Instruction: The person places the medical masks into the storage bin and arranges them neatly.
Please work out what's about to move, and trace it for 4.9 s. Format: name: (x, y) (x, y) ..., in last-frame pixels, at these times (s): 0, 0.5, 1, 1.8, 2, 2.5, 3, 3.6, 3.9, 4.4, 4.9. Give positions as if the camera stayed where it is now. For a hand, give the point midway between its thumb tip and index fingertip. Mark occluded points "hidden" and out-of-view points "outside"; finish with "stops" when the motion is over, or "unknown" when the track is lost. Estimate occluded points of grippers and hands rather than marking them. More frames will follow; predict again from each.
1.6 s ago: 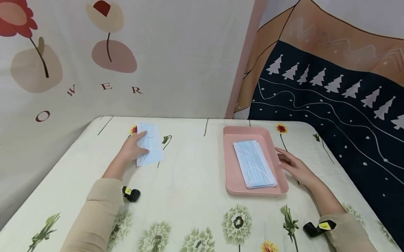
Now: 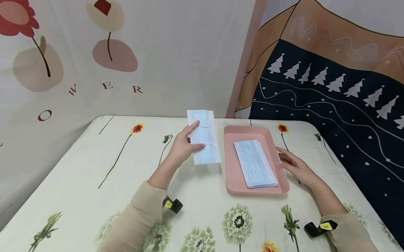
light blue medical mask: (204, 137) (224, 141) (245, 148) (254, 154) (255, 156) (255, 158) (256, 161) stops
left hand: (196, 133) (218, 137) (237, 143) (249, 150) (249, 151) (248, 155) (247, 157) (247, 159) (248, 159) (247, 159) (247, 165)

